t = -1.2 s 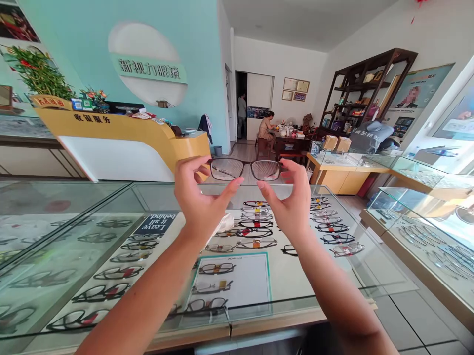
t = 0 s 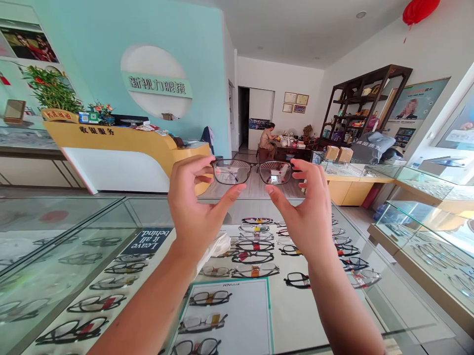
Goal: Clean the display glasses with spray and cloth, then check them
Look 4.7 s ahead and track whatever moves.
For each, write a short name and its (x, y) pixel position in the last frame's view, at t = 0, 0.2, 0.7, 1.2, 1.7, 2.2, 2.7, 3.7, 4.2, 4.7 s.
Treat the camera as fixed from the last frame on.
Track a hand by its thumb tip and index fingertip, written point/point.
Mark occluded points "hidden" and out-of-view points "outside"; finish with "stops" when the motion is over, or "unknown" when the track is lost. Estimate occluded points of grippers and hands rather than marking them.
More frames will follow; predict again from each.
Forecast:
left hand: (242, 189)/(215, 156) (242, 187)/(214, 155) (242, 185)/(206, 156) (241, 184)/(208, 159) (241, 187)/(209, 160) (242, 188)/(210, 160) (243, 188)/(212, 160) (246, 189)/(214, 162) (246, 189)/(213, 164) (245, 190)/(209, 164)
right hand: (272, 186)/(288, 163) (272, 186)/(289, 161) (271, 186)/(292, 167) (270, 186)/(291, 169) (271, 187)/(291, 171) (271, 187)/(291, 170) (272, 188)/(292, 169) (274, 188)/(291, 169) (269, 187)/(285, 170) (264, 187)/(278, 176)

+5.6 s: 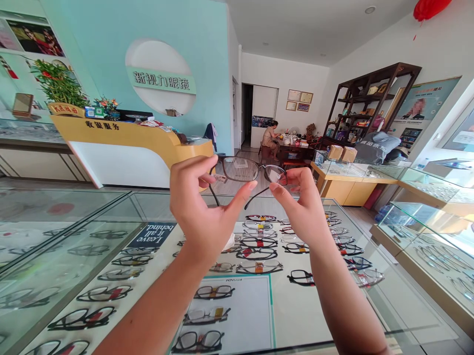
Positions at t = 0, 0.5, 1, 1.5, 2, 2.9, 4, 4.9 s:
rectangular dark glasses with red tag: (256, 172) (262, 169) (265, 167) (265, 168) (264, 166) (265, 166) (259, 167) (254, 167)
left hand: (254, 183)/(220, 159) (254, 183)/(223, 157) (254, 180)/(230, 157) (254, 181)/(229, 157) (256, 182)/(227, 156) (256, 182)/(230, 158) (258, 186)/(221, 160) (252, 180)/(213, 154)
right hand: (271, 184)/(284, 179) (277, 181)/(296, 169) (282, 182)/(301, 162) (284, 183)/(302, 162) (283, 183)/(302, 161) (283, 183)/(302, 162) (278, 185)/(295, 164) (291, 174)/(290, 160)

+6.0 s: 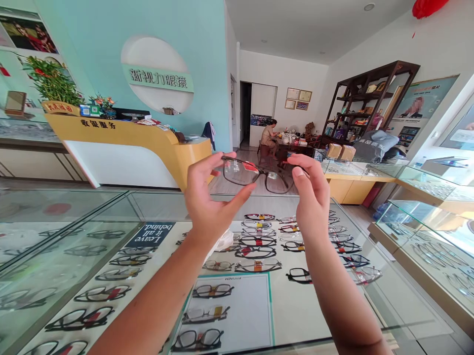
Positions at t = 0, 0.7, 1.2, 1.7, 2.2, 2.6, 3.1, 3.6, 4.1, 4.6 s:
rectangular dark glasses with red tag: (258, 175) (265, 183) (250, 171) (258, 176) (265, 190) (266, 224) (323, 272) (321, 285) (311, 282) (308, 269)
left hand: (255, 185)/(223, 153) (258, 194)/(234, 158) (249, 185)/(209, 150) (253, 185)/(225, 155) (259, 202)/(244, 162) (264, 213)/(263, 172) (261, 225)/(267, 183) (259, 226)/(268, 193) (261, 223)/(268, 196) (263, 224)/(269, 209)
right hand: (296, 168)/(287, 164) (296, 164)/(287, 179) (292, 166)/(278, 169) (290, 169)/(271, 172) (274, 192)/(273, 197) (277, 213)/(276, 217) (322, 256)/(325, 264) (316, 259)/(320, 265) (308, 260)/(313, 266) (312, 243)/(306, 244)

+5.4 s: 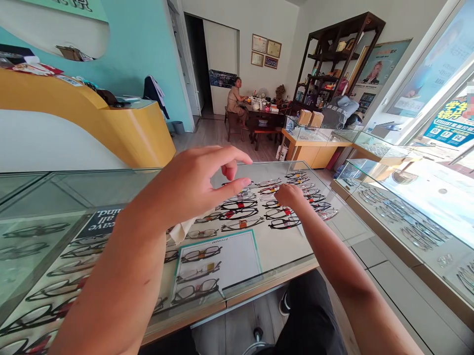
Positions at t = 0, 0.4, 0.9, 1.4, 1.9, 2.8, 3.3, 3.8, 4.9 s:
round black glasses with yellow tag: (273, 203) (274, 193) (245, 166) (256, 170) (241, 188) (247, 187) (240, 191) (257, 179) (259, 179)
left hand: (246, 179)/(248, 167) (241, 174)/(240, 167) (247, 167)/(247, 173) (259, 178)/(251, 175) (242, 195)/(232, 199) (206, 180)/(213, 176) (229, 187)/(226, 195) (229, 191)/(228, 196) (191, 185)/(183, 179)
right hand: (279, 196)/(278, 196) (284, 188)/(280, 197) (257, 175)/(244, 171) (260, 173)/(256, 176) (246, 188)/(245, 192) (253, 186)/(255, 191) (246, 191)/(248, 195) (262, 178)/(260, 179) (261, 181)/(264, 181)

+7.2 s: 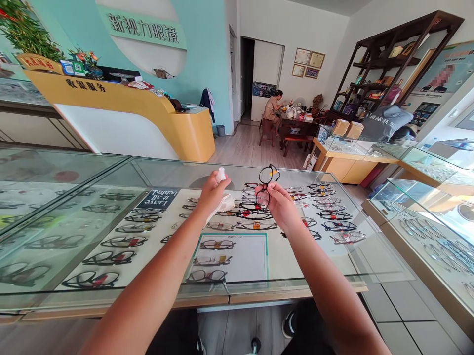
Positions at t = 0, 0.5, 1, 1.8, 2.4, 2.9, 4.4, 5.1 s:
round black glasses with yellow tag: (264, 186) (264, 188) (264, 188) (264, 188) (265, 187) (256, 194) (252, 197) (252, 198)
small white spray bottle: (221, 177) (210, 179) (200, 180) (203, 184) stops
beige cleaning cloth: (223, 204) (223, 204) (223, 204) (222, 203) (223, 183) (239, 197) (256, 191) (254, 191)
right hand: (267, 188)/(270, 190) (267, 188)/(269, 192) (267, 187)/(270, 191) (267, 188)/(270, 191) (268, 188)/(270, 191) (259, 193)/(261, 198) (255, 199)/(256, 204) (254, 198)/(255, 204)

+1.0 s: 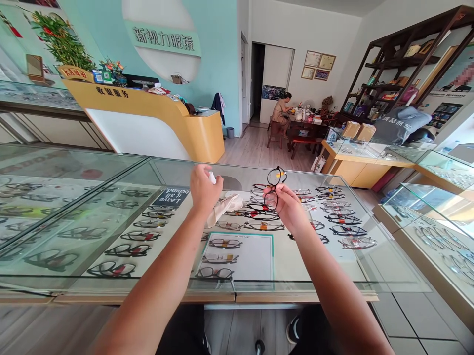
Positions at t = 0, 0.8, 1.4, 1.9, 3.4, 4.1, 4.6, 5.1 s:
round black glasses with yellow tag: (273, 188) (272, 188) (273, 188) (265, 194) (261, 197) stops
beige cleaning cloth: (226, 206) (232, 202) (235, 182) (250, 196) (267, 190) (265, 190) stops
left hand: (219, 177)/(212, 168) (238, 197)/(232, 197) (228, 168)/(224, 173) (246, 176)/(242, 180) (262, 188)/(258, 189) (264, 192)/(257, 192) (265, 197)/(256, 193) (262, 187)/(254, 194)
right hand: (276, 188)/(278, 192) (276, 189)/(278, 192) (277, 189)/(279, 192) (268, 194)/(270, 198) (264, 199)/(264, 204) stops

